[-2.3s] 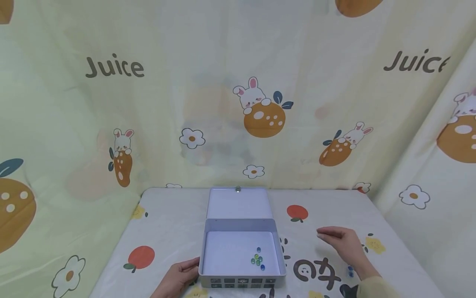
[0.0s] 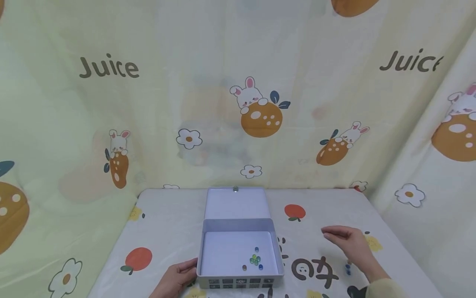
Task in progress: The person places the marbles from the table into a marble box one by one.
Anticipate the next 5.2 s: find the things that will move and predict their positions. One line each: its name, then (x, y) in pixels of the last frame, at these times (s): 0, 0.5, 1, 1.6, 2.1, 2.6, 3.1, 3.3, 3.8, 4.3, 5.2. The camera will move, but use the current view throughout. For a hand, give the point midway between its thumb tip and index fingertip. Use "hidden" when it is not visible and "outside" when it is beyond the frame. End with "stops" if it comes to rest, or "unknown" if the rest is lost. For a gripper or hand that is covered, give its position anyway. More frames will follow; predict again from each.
amber glass marble: (350, 262) (350, 262) (349, 261) (349, 261) (344, 250) (278, 230) (239, 230) (238, 230) (236, 258) (236, 258) hidden
right hand: (326, 229) (352, 244) (350, 255) (350, 256) (346, 245) (285, 226) (246, 226) (245, 226) (246, 224) (277, 222) (347, 250)

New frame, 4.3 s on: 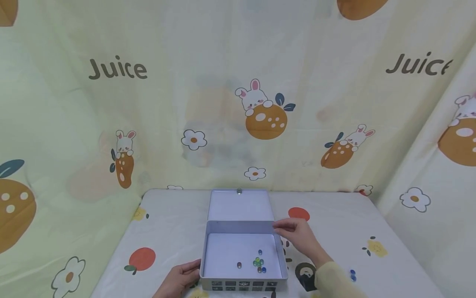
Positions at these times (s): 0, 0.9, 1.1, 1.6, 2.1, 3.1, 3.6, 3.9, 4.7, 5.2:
dark blue glass marble: (353, 272) (353, 272) (353, 272) (353, 270) (352, 254) (254, 230) (249, 266) stops
right hand: (281, 225) (352, 255) (353, 263) (352, 265) (354, 250) (261, 224) (258, 225) (263, 224) (336, 235) (351, 264)

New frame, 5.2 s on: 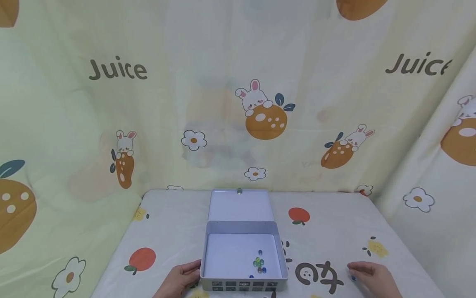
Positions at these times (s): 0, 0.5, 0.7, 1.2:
light blue glass marble: (353, 278) (352, 277) (352, 272) (331, 248)
right hand: (351, 264) (353, 273) (351, 268) (337, 244)

